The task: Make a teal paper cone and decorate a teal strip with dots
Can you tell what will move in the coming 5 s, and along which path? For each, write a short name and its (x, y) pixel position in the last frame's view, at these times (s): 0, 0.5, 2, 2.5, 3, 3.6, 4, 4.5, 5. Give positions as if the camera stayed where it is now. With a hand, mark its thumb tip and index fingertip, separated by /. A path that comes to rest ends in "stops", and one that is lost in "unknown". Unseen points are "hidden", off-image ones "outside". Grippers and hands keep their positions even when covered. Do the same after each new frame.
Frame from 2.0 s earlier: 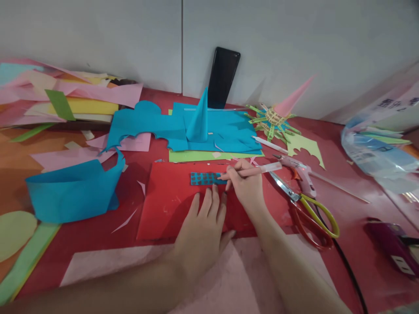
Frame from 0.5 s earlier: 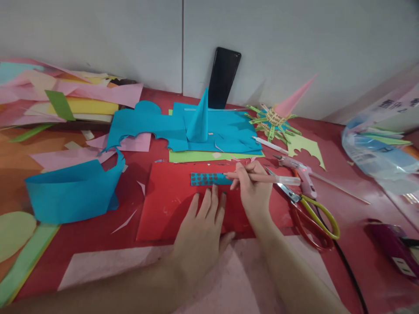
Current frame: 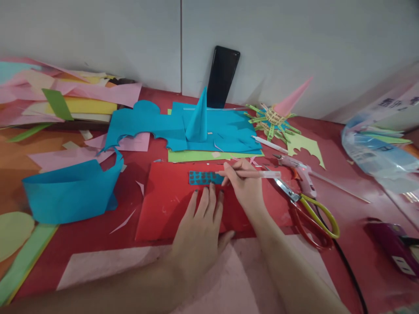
pink pen: (249, 174) (248, 175) (258, 177) (257, 176) (255, 176) (238, 188) (238, 187) (248, 178) (246, 176)
right hand: (227, 164)/(229, 177) (225, 166)/(230, 177) (243, 173)/(247, 156) (241, 173)/(245, 156) (241, 173)/(242, 156) (227, 172)/(220, 164) (223, 174)/(216, 171) (230, 165)/(221, 159) (220, 167)/(227, 180)

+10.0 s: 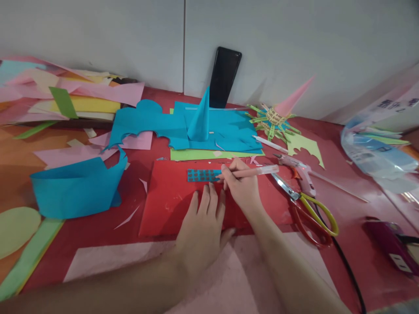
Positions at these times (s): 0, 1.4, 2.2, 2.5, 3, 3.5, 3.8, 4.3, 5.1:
pink pen: (247, 173) (259, 171) (248, 174) stops
right hand: (224, 167)/(230, 179) (237, 160)/(236, 174) (227, 162)/(232, 173) stops

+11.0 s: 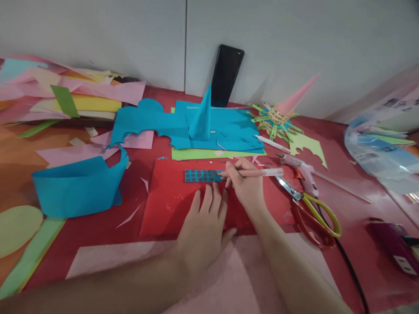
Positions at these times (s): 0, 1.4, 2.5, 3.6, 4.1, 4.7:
left hand: (234, 224)/(223, 193) (234, 225)/(224, 194) (234, 225)/(223, 194) (214, 165)/(210, 170) (196, 164)/(195, 161) (194, 166)/(196, 161)
right hand: (228, 163)/(233, 176) (227, 164)/(233, 176) (228, 165)/(234, 177) (235, 160)/(241, 172) (233, 160)/(238, 173) (231, 159)/(237, 174)

